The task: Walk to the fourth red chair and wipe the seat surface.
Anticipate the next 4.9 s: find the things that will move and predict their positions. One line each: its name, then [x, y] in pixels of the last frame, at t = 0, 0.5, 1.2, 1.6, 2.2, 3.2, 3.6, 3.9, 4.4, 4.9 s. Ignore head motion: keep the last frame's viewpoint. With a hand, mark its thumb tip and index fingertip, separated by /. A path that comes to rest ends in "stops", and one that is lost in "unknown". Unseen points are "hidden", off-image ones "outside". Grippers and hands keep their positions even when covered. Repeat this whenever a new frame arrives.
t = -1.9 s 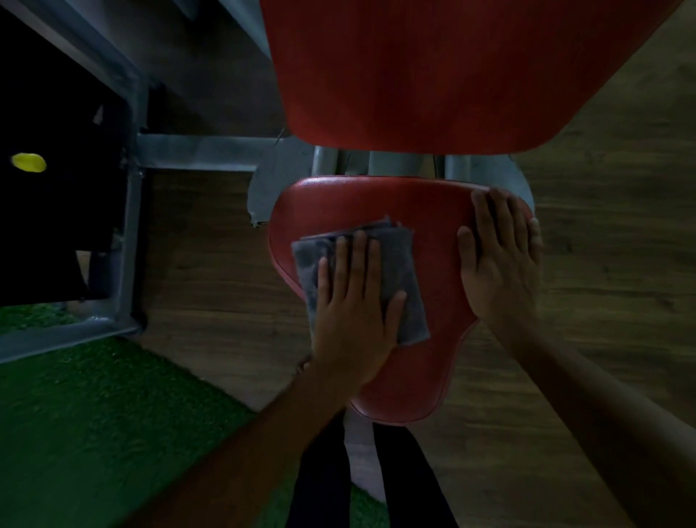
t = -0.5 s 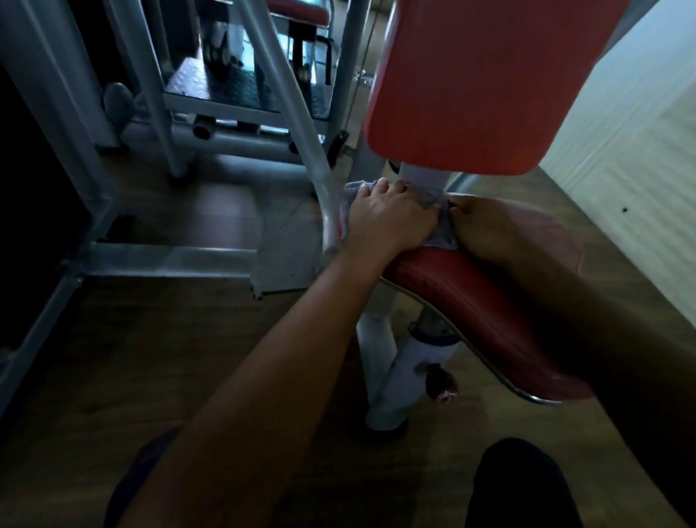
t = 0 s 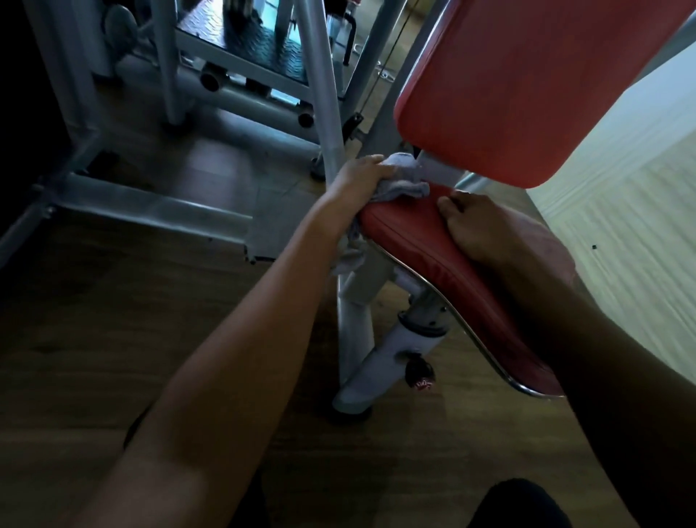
gray cleaning rag: [389, 183] [386, 191] [381, 192] [433, 246] [536, 337] [550, 354] [565, 361] [503, 284] [478, 276] [557, 340]
left hand: [396, 175]/[394, 178] [387, 179]/[381, 180] [370, 179]/[356, 177] [444, 248]/[380, 238] [535, 339]/[462, 308] [548, 350]/[476, 313] [568, 356]/[488, 315] [544, 283]/[520, 248] [474, 211]/[474, 211] [525, 255]/[515, 251]
right hand: [439, 190]/[437, 201] [438, 194]/[441, 203] [503, 251]/[488, 232] [509, 260]/[496, 242] [510, 254]/[489, 237] [513, 250]/[490, 233] [513, 251]/[494, 233] [564, 256]/[549, 237] [477, 252]/[478, 219] [596, 350]/[629, 342]

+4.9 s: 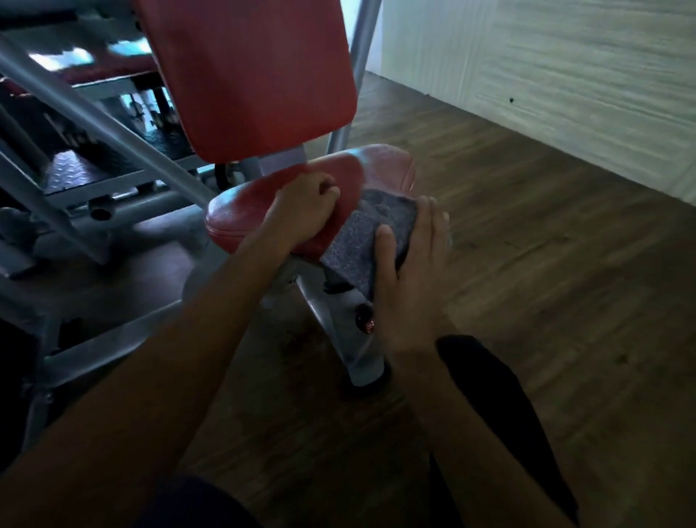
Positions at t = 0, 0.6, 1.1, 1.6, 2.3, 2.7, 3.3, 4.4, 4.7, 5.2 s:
gray cleaning rag: [368, 237] [351, 257] [391, 231] [405, 217] [401, 199] [400, 208] [401, 197] [406, 179] [409, 184] [410, 175]
left hand: [335, 187]/[338, 186] [331, 187]/[332, 178] [339, 188]/[332, 187] [368, 177]/[356, 167] [366, 177]/[354, 165] [366, 178]/[358, 170] [384, 156]/[378, 160] [384, 149]/[364, 148] [377, 151]/[363, 147] [378, 146]/[365, 142]
right hand: [386, 227]/[423, 200] [323, 278]/[394, 269] [392, 225]/[429, 208] [412, 193]/[393, 208] [405, 179]/[391, 185] [389, 187]/[384, 188] [398, 174]/[393, 176] [414, 159]/[405, 162] [418, 163]/[405, 163] [421, 158]/[405, 160]

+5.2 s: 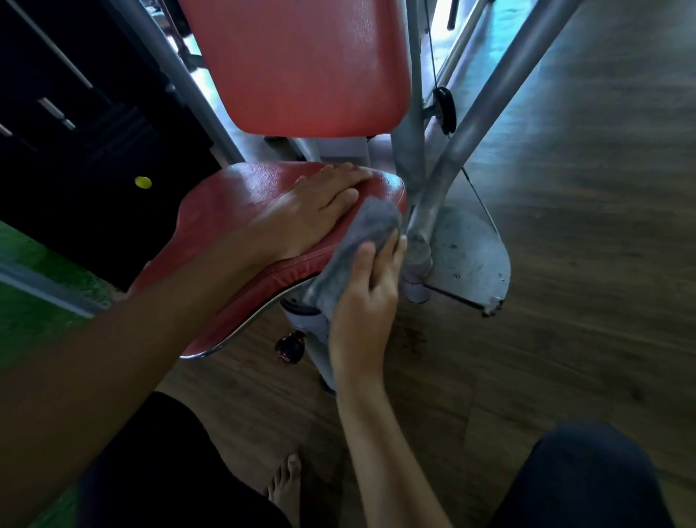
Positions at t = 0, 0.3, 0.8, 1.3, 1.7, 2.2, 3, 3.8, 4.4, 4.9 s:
gray cleaning rag: [352, 253] [357, 243] [346, 258] [352, 256] [353, 254] [352, 261] [372, 184] [286, 195] [281, 205] [279, 200]
left hand: [354, 189]/[371, 170] [354, 186]/[371, 168] [350, 187]/[367, 167] [352, 188]/[367, 168] [354, 192]/[365, 171] [355, 188]/[366, 169] [282, 177]/[294, 162] [203, 221]/[213, 206] [205, 225]/[212, 207] [195, 216]/[210, 202]
right hand: [367, 241]/[396, 224] [370, 231]/[396, 215] [358, 242]/[388, 224] [366, 241]/[387, 221] [381, 230]/[392, 217] [371, 236]/[372, 229] [360, 179]/[377, 163] [241, 229]/[269, 195] [252, 219]/[268, 196] [256, 189]/[267, 183]

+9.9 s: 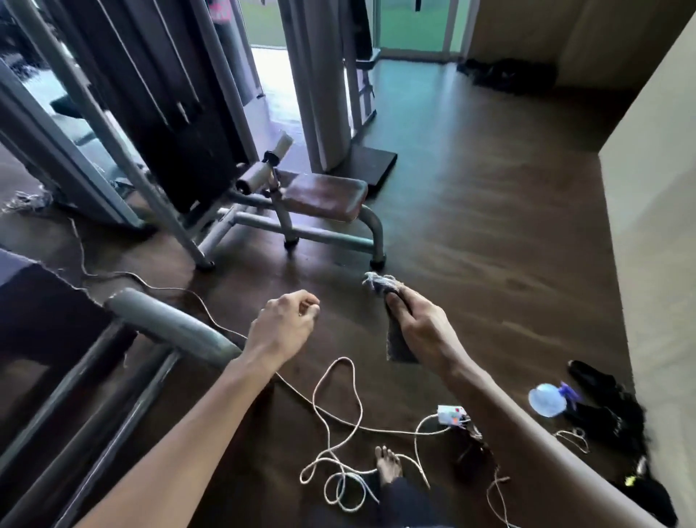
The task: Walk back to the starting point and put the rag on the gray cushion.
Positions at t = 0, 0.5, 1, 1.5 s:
gray cleaning rag: [390, 307] [302, 159] [188, 122] [69, 151]
left hand: [318, 309]/[320, 306] [264, 170]/[265, 173] [154, 142]/[158, 146] [38, 163]/[46, 174]
right hand: [388, 293]/[381, 279] [296, 150]/[292, 150] [183, 115]/[176, 115] [62, 144]/[62, 153]

